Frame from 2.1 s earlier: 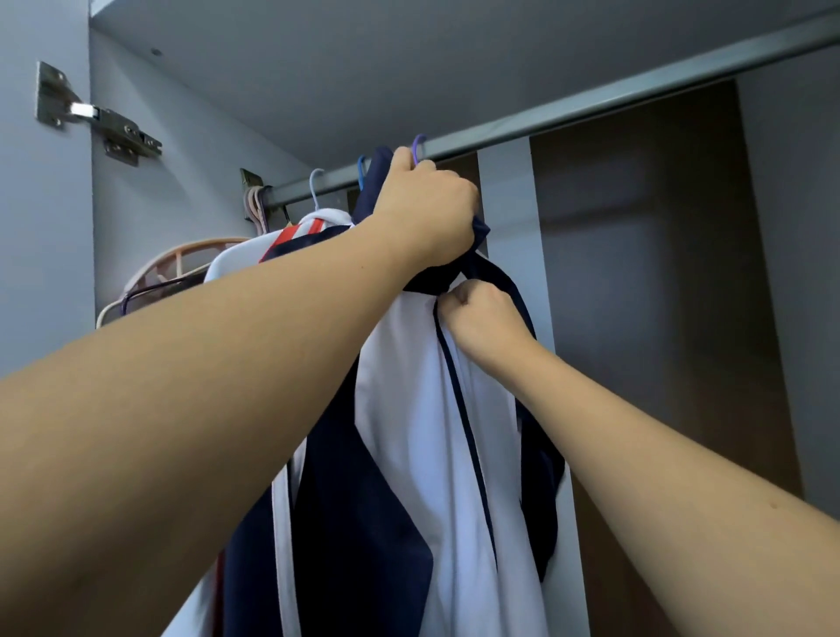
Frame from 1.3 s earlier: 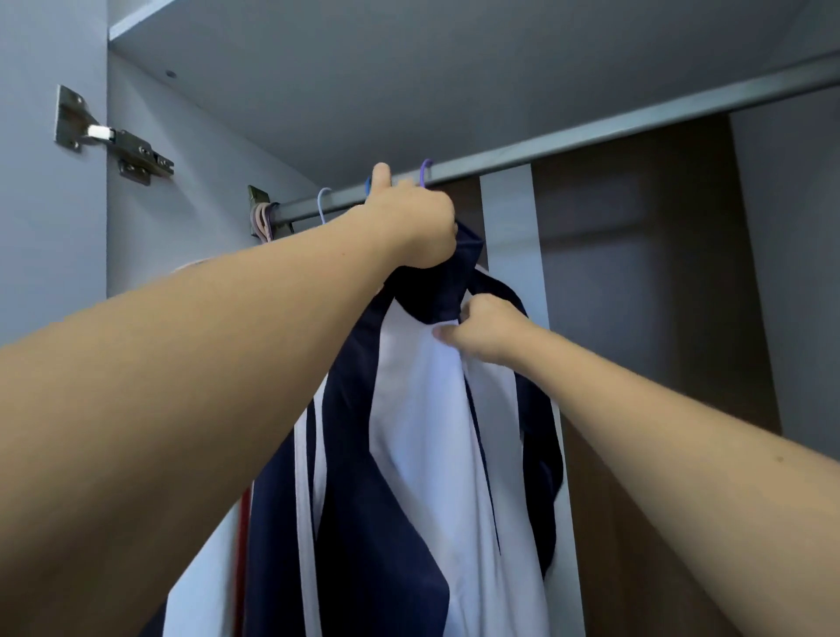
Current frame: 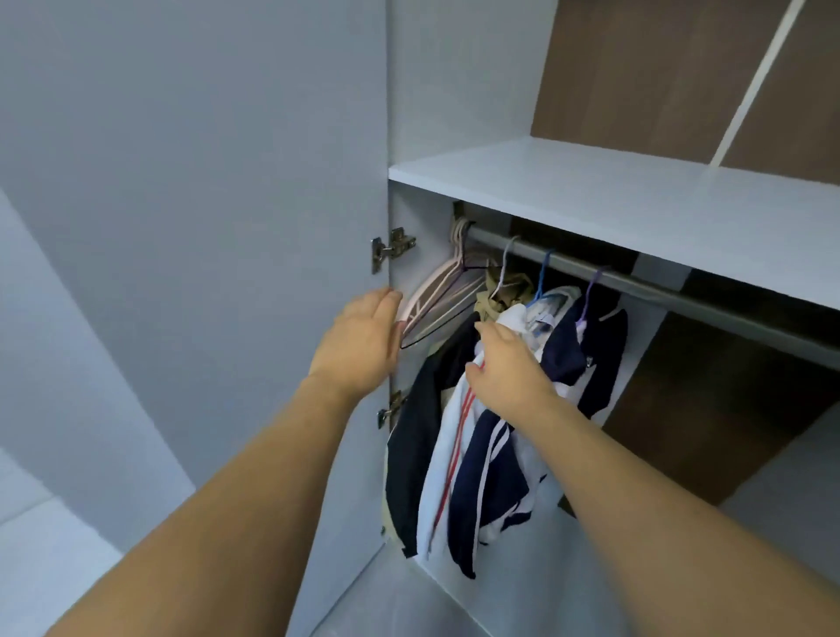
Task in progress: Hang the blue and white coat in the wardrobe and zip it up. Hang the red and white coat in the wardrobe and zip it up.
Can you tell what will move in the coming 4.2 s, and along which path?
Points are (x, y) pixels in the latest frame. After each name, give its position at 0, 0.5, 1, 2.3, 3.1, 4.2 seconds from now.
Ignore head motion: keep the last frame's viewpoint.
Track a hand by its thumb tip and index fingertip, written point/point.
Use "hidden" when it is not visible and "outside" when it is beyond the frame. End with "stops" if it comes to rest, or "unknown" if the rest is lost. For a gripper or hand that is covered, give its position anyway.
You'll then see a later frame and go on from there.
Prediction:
left hand: (398, 321)/(393, 294) outside unknown
right hand: (473, 359)/(479, 320) (121, 541)/(135, 468) unknown

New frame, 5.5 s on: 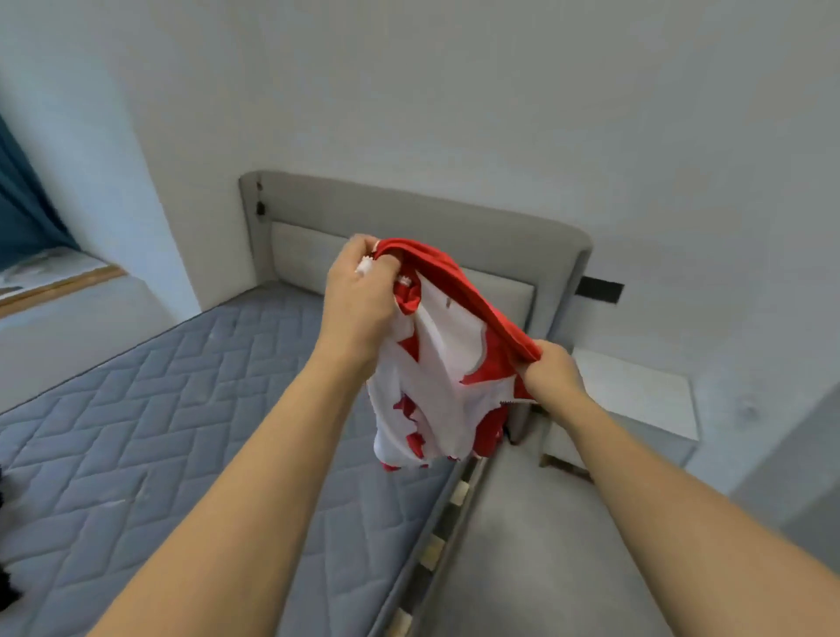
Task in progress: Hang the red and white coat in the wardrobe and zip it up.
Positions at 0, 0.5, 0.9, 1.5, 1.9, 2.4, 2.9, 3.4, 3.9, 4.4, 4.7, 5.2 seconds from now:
red and white coat: (444, 361) (729, 418) outside outside outside outside outside outside outside outside outside outside
left hand: (396, 261)/(398, 266) (741, 348)/(731, 342) outside outside outside outside outside outside outside outside outside outside
right hand: (514, 356)/(509, 364) (829, 314)/(815, 315) outside outside outside outside outside outside outside unknown

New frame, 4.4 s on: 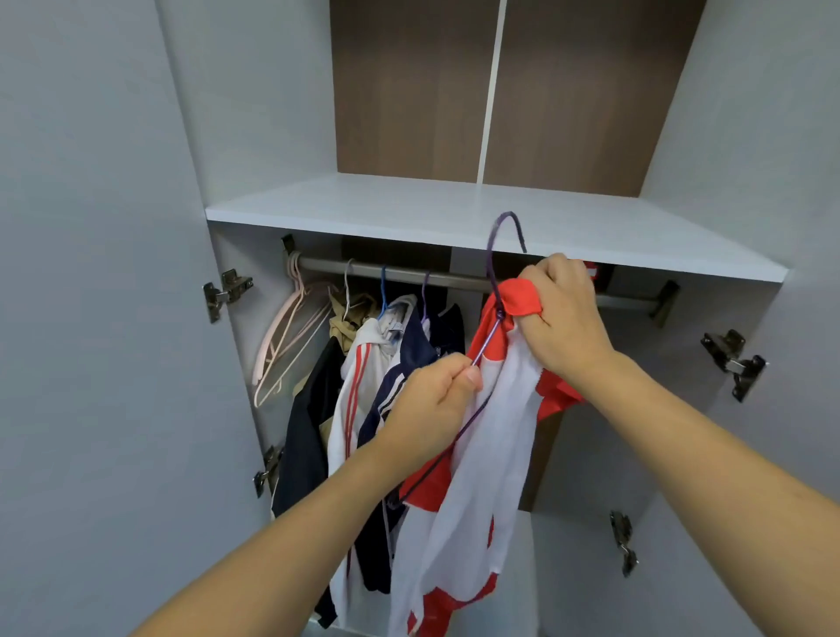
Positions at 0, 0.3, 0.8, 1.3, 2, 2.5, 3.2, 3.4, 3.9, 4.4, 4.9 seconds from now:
red and white coat: (483, 460) (511, 446) (553, 443) (502, 439) (507, 441) (512, 445) (488, 428) (479, 427) (434, 414) (425, 413) (422, 426)
dark purple wire hanger: (495, 355) (511, 365) (544, 372) (532, 345) (524, 360) (510, 357) (510, 308) (493, 306) (451, 299) (444, 309) (444, 309)
left hand: (470, 368)/(473, 391) (477, 386)/(476, 379) (411, 379)/(423, 384) (433, 301)/(438, 301) (405, 278)/(407, 284) (479, 288)/(495, 283) (466, 338)/(493, 303) (448, 336)/(467, 308) (428, 332)/(428, 331) (421, 341)/(423, 332) (437, 384)/(443, 359)
right hand: (517, 287)/(519, 299) (540, 295)/(541, 298) (578, 302)/(595, 306) (569, 304)/(575, 326) (569, 312)/(585, 320) (550, 325)/(562, 336) (527, 297)/(529, 313) (513, 298)/(518, 317) (484, 328)/(479, 327) (459, 361)/(458, 360) (455, 375)/(475, 363)

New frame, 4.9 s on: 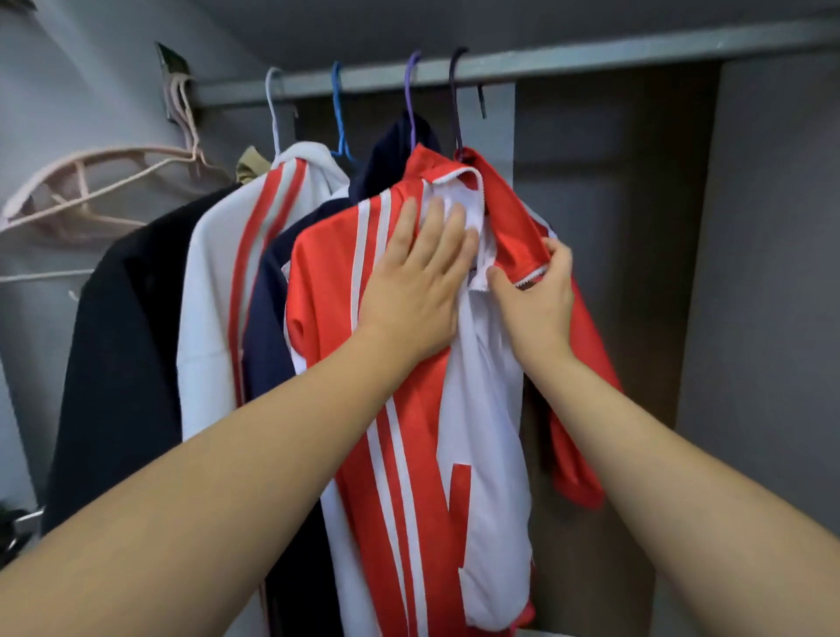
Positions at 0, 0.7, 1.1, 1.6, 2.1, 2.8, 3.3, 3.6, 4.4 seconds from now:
red and white coat: (433, 394) (404, 384) (410, 375) (424, 395) (422, 426) (421, 455) (421, 505) (420, 534) (422, 555)
left hand: (457, 275)/(465, 222) (488, 518)/(467, 501) (489, 495)/(463, 513) (506, 591)/(496, 632) outside outside/(480, 631) outside outside outside
right hand: (492, 270)/(529, 243) (465, 261)/(511, 238) (485, 320)/(505, 304) (516, 475)/(512, 471) (505, 559)/(511, 542) (516, 626)/(507, 613) outside outside outside

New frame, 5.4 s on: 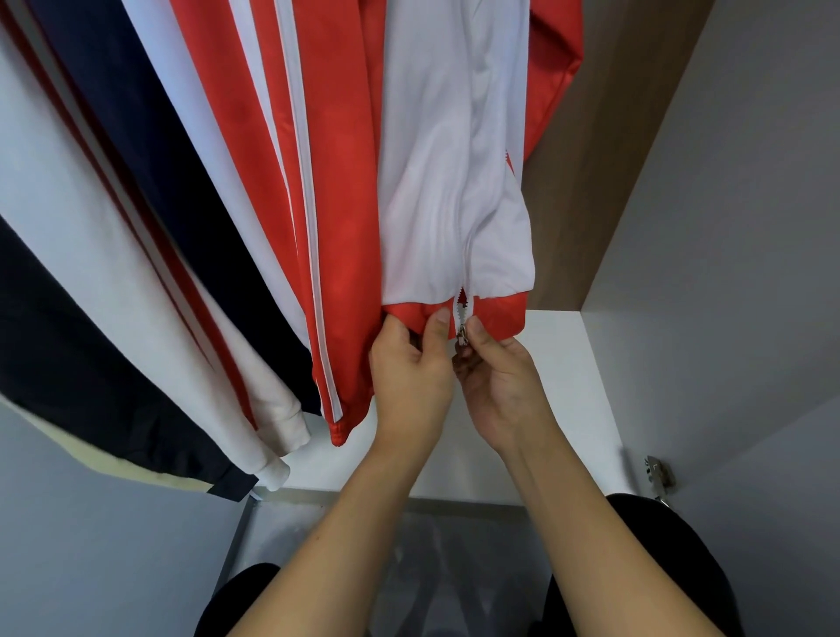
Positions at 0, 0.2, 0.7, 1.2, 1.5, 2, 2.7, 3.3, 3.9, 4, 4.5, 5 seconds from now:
red and white coat: (374, 171) (380, 170) (378, 173) (380, 162) (378, 144) (379, 139) (386, 111) (384, 103) (380, 83) (375, 81) (382, 20) outside
left hand: (439, 309)/(442, 303) (445, 315)/(446, 330) (439, 317)/(443, 326) (448, 313)/(432, 340) (441, 300)/(433, 323) (445, 307)/(436, 331) (477, 304)/(462, 312) (462, 308)/(463, 326) (439, 282)/(443, 281) (434, 246)/(431, 235) (463, 191)/(467, 195) (457, 132)/(475, 119)
right hand: (463, 321)/(450, 307) (465, 320)/(455, 313) (457, 309)/(457, 318) (460, 308)/(457, 317) (460, 298)/(460, 308) (453, 299)/(458, 308) (481, 279)/(485, 290) (486, 284)/(493, 302) (473, 296)/(493, 325) (472, 306)/(498, 332) (498, 271)/(548, 271) (488, 258)/(523, 266)

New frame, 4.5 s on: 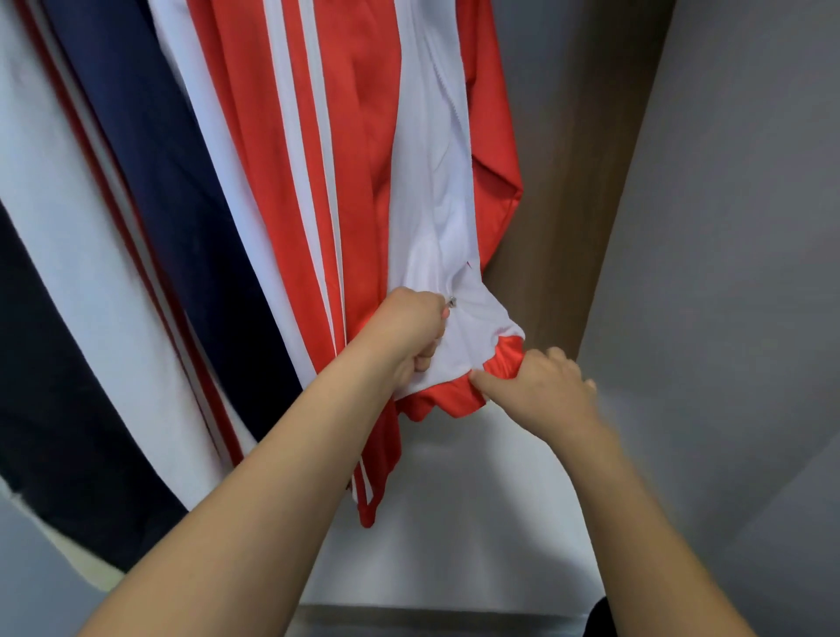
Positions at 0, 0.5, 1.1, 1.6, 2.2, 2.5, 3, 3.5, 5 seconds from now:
red and white coat: (374, 204) (367, 187) (361, 81) (367, 96) (348, 76) outside outside outside hidden
left hand: (442, 308)/(444, 314) (435, 263)/(448, 258) (453, 97)/(467, 79) outside outside outside outside unknown
right hand: (477, 371)/(522, 368) (468, 358)/(499, 366) (449, 253)/(488, 270) (440, 95)/(473, 115) (448, 115)/(470, 135) (475, 5)/outside outside unknown

